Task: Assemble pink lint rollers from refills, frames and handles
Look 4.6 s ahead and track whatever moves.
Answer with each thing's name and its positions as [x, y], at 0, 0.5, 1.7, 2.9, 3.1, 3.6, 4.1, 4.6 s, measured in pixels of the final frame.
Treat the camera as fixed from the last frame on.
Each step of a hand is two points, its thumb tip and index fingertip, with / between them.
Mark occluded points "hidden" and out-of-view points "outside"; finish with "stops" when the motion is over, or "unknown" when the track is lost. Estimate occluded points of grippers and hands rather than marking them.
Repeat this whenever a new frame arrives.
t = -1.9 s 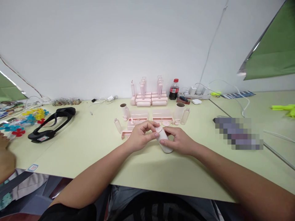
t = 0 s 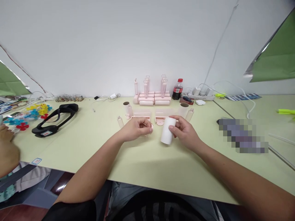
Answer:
white lint refill roll: [168, 131] [171, 123] [163, 122] [169, 131] [171, 131] [177, 122] [162, 141] [161, 145]
pink round end cap: hidden hidden [176, 125] [175, 140] [177, 140] [193, 121] [174, 133] [169, 135]
pink round end cap: [151, 127] [151, 127] [151, 119] hidden hidden [161, 122] hidden hidden
pink roller frame: hidden hidden hidden [144, 132] [136, 128] [134, 142] [146, 141] [153, 133]
left hand: [153, 130]/[150, 130] [153, 127]/[143, 130] [153, 120]/[149, 122] [142, 135]/[142, 137] [140, 140]/[141, 140] [144, 133]/[143, 132] [150, 127]/[150, 117] [159, 132]/[159, 123]
right hand: [169, 126]/[168, 120] [175, 119]/[178, 116] [168, 125]/[164, 120] [169, 140]/[164, 121] [173, 138]/[165, 120] [193, 112]/[167, 117] [169, 124]/[152, 137] [163, 127]/[150, 145]

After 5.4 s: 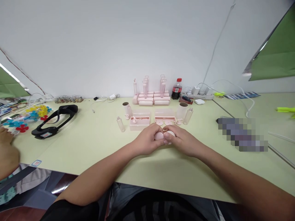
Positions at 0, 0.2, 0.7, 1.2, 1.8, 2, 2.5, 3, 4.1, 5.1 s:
white lint refill roll: [169, 135] [166, 131] [169, 132] [166, 132] [166, 132] [166, 132] [166, 132] [167, 131] [166, 128] [169, 128]
pink roller frame: [159, 136] [156, 132] [159, 133] [157, 132] [157, 132] [157, 132] [157, 132] [158, 131] [157, 129] [170, 136]
left hand: [170, 141]/[163, 136] [164, 135]/[159, 132] [165, 133]/[159, 133] [164, 133]/[158, 132] [164, 132]/[158, 132] [164, 132]/[158, 132] [165, 132]/[158, 133] [164, 131]/[158, 131] [163, 131]/[160, 123] [126, 107]/[124, 104]
right hand: [164, 133]/[162, 134] [163, 134]/[162, 130] [162, 137]/[168, 133] [160, 138]/[165, 133] [160, 137]/[166, 133] [160, 137]/[165, 133] [160, 137]/[165, 133] [160, 135]/[165, 130] [164, 133]/[164, 126] [169, 130]/[171, 132]

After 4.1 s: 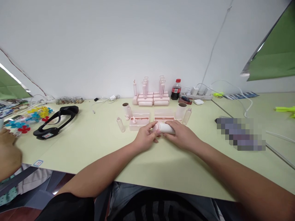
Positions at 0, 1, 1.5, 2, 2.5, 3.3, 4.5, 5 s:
pink roller frame: [157, 130] [169, 136] [169, 136] [166, 134] [162, 132] stops
clear pink handle tube: [121, 125] [122, 126] [121, 126] [164, 131] [175, 128] [164, 138] [162, 139] [162, 140]
pink heart-loop handle cap: [134, 121] [134, 121] [134, 121] [134, 120] [133, 120] [155, 135] [155, 139] [155, 139]
left hand: [162, 131]/[160, 123] [125, 107]/[124, 104] [123, 121]/[119, 119] [154, 122]/[151, 123] [139, 120]/[135, 112] [159, 136]/[158, 135] [158, 140]/[149, 145] [157, 140]/[147, 143]
right hand: [164, 133]/[163, 126] [169, 130]/[170, 132] [169, 126]/[168, 121] [164, 138]/[159, 123] [166, 131]/[167, 132] [166, 142]/[162, 142] [164, 141]/[161, 141] [162, 141]/[160, 140]

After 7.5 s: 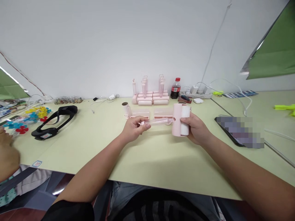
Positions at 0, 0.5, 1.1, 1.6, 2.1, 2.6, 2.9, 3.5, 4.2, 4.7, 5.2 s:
white lint refill roll: [185, 120] [187, 121] [186, 122] [184, 122] [182, 122] [182, 121] [181, 122] [181, 123] [181, 123] [179, 124] [183, 119]
pink roller frame: [177, 120] [178, 121] [178, 122] [176, 122] [174, 122] [175, 121] [174, 122] [174, 123] [173, 123] [172, 125] [175, 120]
right hand: [179, 118]/[176, 114] [180, 120]/[178, 114] [180, 120]/[178, 114] [177, 120]/[176, 114] [175, 120]/[175, 115] [175, 118]/[176, 115] [175, 119]/[175, 116] [173, 120]/[174, 116] [173, 120]/[174, 116] [171, 121]/[172, 117] [184, 112]/[176, 113]

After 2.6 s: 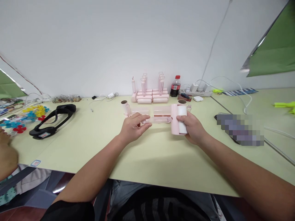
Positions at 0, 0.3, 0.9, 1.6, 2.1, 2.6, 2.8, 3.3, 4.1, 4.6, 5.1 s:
white lint refill roll: [182, 120] [181, 120] [181, 121] [181, 121] [179, 122] [184, 117] [181, 104] [180, 101] [151, 126] stops
pink roller frame: [175, 120] [174, 120] [173, 122] [173, 122] [172, 123] [175, 119] [171, 111] [179, 110] [156, 130] stops
clear pink handle tube: [159, 120] [159, 120] [159, 121] [159, 122] [159, 123] [158, 120] [156, 114] [178, 127] [171, 145] stops
pink heart-loop handle cap: [143, 122] [144, 122] [144, 123] [145, 124] [145, 125] [142, 122] [142, 120] [178, 141] [184, 156] stops
translucent roller cover: hidden hidden hidden hidden hidden hidden hidden [140, 121] [139, 117] [145, 121] [147, 123]
left hand: [151, 124]/[151, 118] [151, 125]/[151, 119] [151, 126]/[152, 119] [152, 126]/[152, 120] [153, 127]/[154, 121] [151, 123]/[150, 117] [152, 121]/[152, 117] [145, 124]/[145, 118] [139, 117]/[141, 110] [144, 124]/[147, 115] [146, 124]/[149, 116]
right hand: [175, 117]/[176, 114] [175, 118]/[175, 114] [173, 118]/[174, 115] [173, 118]/[174, 115] [171, 120]/[172, 116] [184, 110]/[176, 111] [173, 120]/[167, 117] [173, 118]/[173, 123] [162, 138]/[167, 143] stops

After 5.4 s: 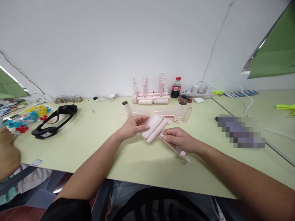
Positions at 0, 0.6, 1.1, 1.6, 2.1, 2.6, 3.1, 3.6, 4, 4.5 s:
pink roller frame: [157, 131] [163, 121] [165, 114] [128, 87] [128, 98] [131, 96] stops
clear pink handle tube: [172, 145] [171, 139] [150, 104] [129, 67] [126, 89] [128, 89] [130, 89] [129, 88] stops
pink heart-loop handle cap: [184, 156] [179, 151] [193, 144] [126, 48] [122, 77] [127, 80] hidden hidden hidden [125, 80]
translucent roller cover: [152, 125] [158, 116] [163, 109] [134, 85] [129, 97] hidden hidden hidden hidden hidden
left hand: [150, 128]/[154, 119] [159, 127]/[158, 118] [180, 132]/[188, 133] [133, 60]/[128, 61] [126, 83]/[124, 83] [133, 81]/[128, 79] [135, 83]/[131, 83] unknown
right hand: [162, 138]/[170, 143] [163, 128]/[167, 136] [175, 117]/[174, 129] [169, 124]/[166, 129] [164, 130]/[164, 134] [161, 135]/[161, 137] [160, 137]/[160, 139] [160, 138]/[160, 140] [160, 139]/[161, 141] [159, 141]/[159, 143]

